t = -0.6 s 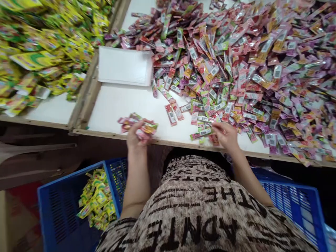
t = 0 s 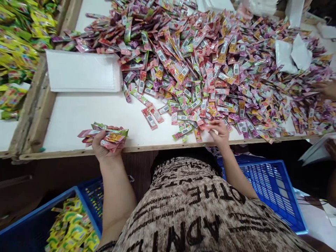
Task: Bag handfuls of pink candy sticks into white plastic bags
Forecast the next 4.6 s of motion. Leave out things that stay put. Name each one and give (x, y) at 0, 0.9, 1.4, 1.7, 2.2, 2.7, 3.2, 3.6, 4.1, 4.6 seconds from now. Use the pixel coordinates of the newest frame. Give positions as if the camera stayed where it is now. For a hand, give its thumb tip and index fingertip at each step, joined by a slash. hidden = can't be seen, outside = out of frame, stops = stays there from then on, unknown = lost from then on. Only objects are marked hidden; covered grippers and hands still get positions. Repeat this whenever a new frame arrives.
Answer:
bunch of pink and green candy sticks: (105, 137) (107, 135) (108, 136) (107, 135) (110, 135) (139, 132) (152, 135) (153, 133) (117, 134) hidden
handful of red-pink candy sticks: hidden hidden hidden (214, 105) (218, 114) (221, 118) (178, 122) (176, 122) (166, 128) (196, 127)
left hand: (106, 132)/(105, 129) (109, 130)/(107, 127) (109, 132)/(107, 128) (110, 131)/(108, 128) (109, 133)/(107, 128) (150, 134)/(140, 124) (162, 137)/(153, 128) (165, 135)/(154, 126) (124, 128)/(121, 126) unknown
right hand: (210, 128)/(208, 127) (202, 121)/(205, 121) (200, 124)/(205, 125) (206, 107)/(211, 104) (207, 111)/(212, 111) (212, 116)/(217, 114) (168, 127)/(171, 122) (168, 127)/(172, 124) (165, 134)/(162, 119) (211, 120)/(209, 116)

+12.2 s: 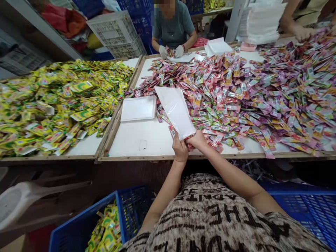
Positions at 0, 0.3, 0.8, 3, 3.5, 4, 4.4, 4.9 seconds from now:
white plastic bag: (176, 112) (174, 110) (179, 110) (185, 148) (188, 149) (193, 149) (197, 149) (198, 147)
left hand: (181, 137)/(176, 128) (179, 139)/(177, 130) (179, 136)/(181, 137) (196, 168)/(195, 161) (201, 170)/(199, 162) (189, 162)/(191, 162) (200, 142)/(197, 132) (203, 144)/(204, 134)

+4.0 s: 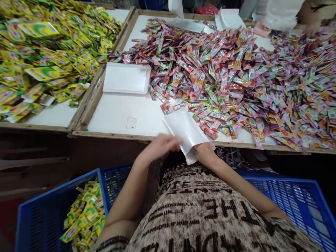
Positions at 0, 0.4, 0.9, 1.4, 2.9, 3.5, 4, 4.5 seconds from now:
white plastic bag: (189, 132) (193, 133) (193, 131) (194, 129) (190, 126) (208, 125) outside hidden
left hand: (185, 145)/(186, 146) (196, 126)/(194, 115) (200, 128)/(202, 118) (201, 154)/(203, 140) (179, 137)/(175, 144) unknown

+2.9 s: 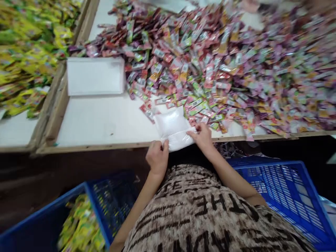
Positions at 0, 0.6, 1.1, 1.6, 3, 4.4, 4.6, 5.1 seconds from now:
white plastic bag: (174, 128) (190, 129) outside hidden hidden hidden hidden hidden
bunch of purple-pink candy sticks: hidden hidden hidden hidden (226, 112) (210, 99) (207, 109) (201, 111)
right hand: (186, 133)/(191, 133) (211, 139)/(205, 133) outside (246, 115)/(243, 115) (237, 111)/(230, 106) (260, 95)/(267, 97) (261, 104)/(264, 104) (208, 116)/(207, 109)

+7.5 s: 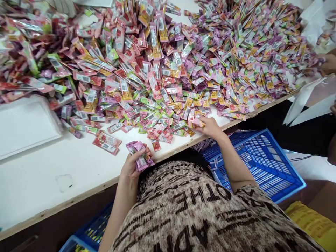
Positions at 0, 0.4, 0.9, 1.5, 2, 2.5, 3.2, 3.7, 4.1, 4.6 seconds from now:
handful of red-pink candy sticks: (160, 135) (160, 135) (160, 135) (160, 135) (160, 135) (160, 135) (160, 135) (160, 135) (162, 139) (132, 148)
bunch of purple-pink candy sticks: (140, 155) (141, 155) (142, 156) (151, 156) (144, 153) (106, 163) (107, 164) (107, 165) (110, 165) (123, 161)
left hand: (147, 151)/(146, 146) (147, 151)/(147, 146) (148, 153)/(148, 147) (161, 155)/(160, 145) (155, 152)/(149, 146) (109, 156)/(105, 156) (108, 158)/(109, 155) (110, 159)/(111, 154) (115, 160)/(116, 156) (128, 162)/(126, 147)
right hand: (197, 129)/(201, 126) (203, 115)/(204, 112) (195, 119)/(199, 120) (158, 146)/(158, 142) (180, 128)/(181, 123) (182, 128)/(184, 127) (159, 121)/(162, 119) (162, 136)/(163, 132) (155, 141)/(159, 138) (124, 154)/(126, 141)

